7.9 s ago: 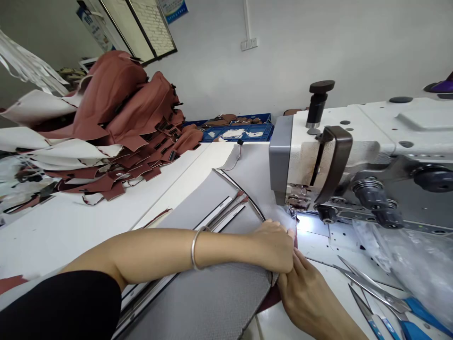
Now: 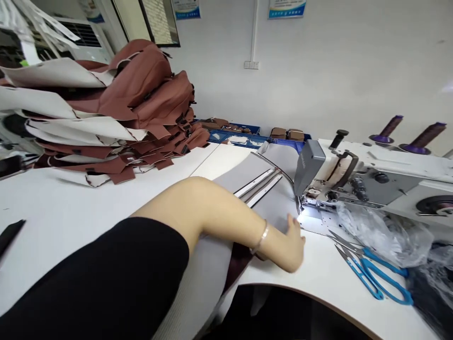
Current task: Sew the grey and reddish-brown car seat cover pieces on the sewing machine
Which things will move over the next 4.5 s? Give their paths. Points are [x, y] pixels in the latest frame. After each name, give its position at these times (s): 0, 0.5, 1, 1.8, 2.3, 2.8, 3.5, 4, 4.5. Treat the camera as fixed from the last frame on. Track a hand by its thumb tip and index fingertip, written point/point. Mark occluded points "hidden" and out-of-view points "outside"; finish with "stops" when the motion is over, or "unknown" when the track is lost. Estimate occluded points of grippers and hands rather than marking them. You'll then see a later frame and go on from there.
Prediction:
grey and reddish-brown car seat cover: [248, 203] [243, 203] [248, 221] [263, 214] [264, 207] [265, 205] [265, 214] [268, 208] [268, 203]
left hand: [289, 256]/[302, 240] [271, 243]/[281, 220] [281, 236]/[291, 224] [292, 249]/[298, 230] [298, 238]/[301, 217] [299, 232]/[301, 223] [297, 242]/[299, 231] [298, 230]/[297, 227] [300, 223]/[297, 223]

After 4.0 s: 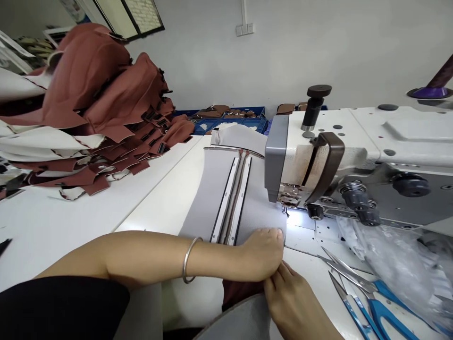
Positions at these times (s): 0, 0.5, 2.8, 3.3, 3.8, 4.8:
grey and reddish-brown car seat cover: [237, 222] [237, 215] [228, 201] [225, 211] [224, 210] [236, 210]
left hand: [275, 254]/[278, 246] [279, 244]/[278, 240] unknown
right hand: [273, 287]/[263, 278] [278, 269]/[268, 254] [196, 306]/[201, 264] [220, 303]/[217, 288] unknown

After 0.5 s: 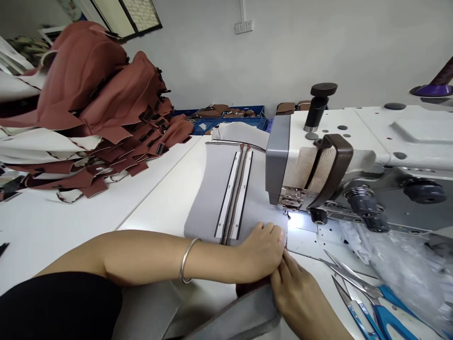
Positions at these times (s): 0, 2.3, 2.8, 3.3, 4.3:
grey and reddish-brown car seat cover: [237, 217] [227, 204] [225, 214] [224, 213] [236, 213]
right hand: [280, 274]/[270, 258] [196, 313]/[201, 269] [221, 310]/[218, 294] unknown

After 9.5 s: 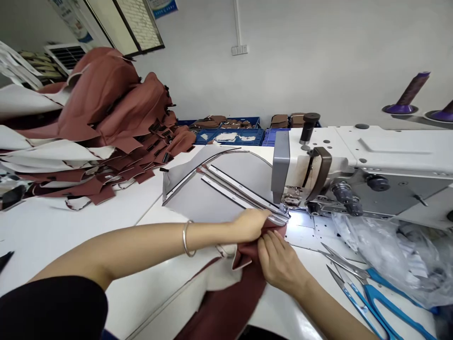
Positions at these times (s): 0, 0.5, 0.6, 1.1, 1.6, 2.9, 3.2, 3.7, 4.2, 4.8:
grey and reddish-brown car seat cover: [219, 210] [220, 213] [221, 213] [223, 212] [220, 212] [219, 216] [218, 216] [215, 220] [219, 214] [218, 212]
right hand: [265, 252]/[258, 239] [276, 265]/[265, 255] [278, 265]/[265, 253] [281, 261]/[272, 249] [285, 260]/[278, 260] [283, 264]/[273, 245] [281, 268]/[273, 249] [276, 259]/[268, 244] [278, 257]/[270, 245] [279, 250]/[271, 241]

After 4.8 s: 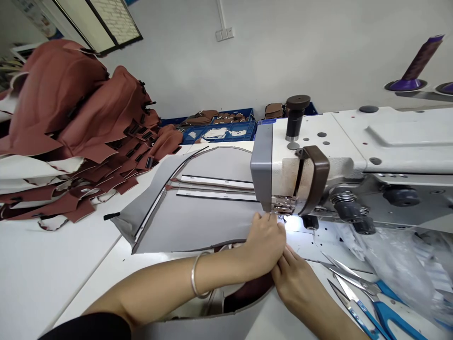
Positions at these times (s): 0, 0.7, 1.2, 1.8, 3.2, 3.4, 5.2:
grey and reddish-brown car seat cover: [202, 227] [201, 223] [198, 222] [201, 224] [190, 245] [188, 254] [187, 275]
left hand: [278, 234]/[276, 235] [282, 236]/[278, 239] [261, 226]/[261, 219] [274, 247]/[271, 249] [276, 279]/[280, 268] [280, 277]/[282, 264] outside/[261, 292]
right hand: [275, 267]/[265, 255] [277, 257]/[267, 246] [281, 265]/[275, 251] [280, 259]/[270, 244] [279, 280]/[267, 263] [280, 278]/[268, 260] unknown

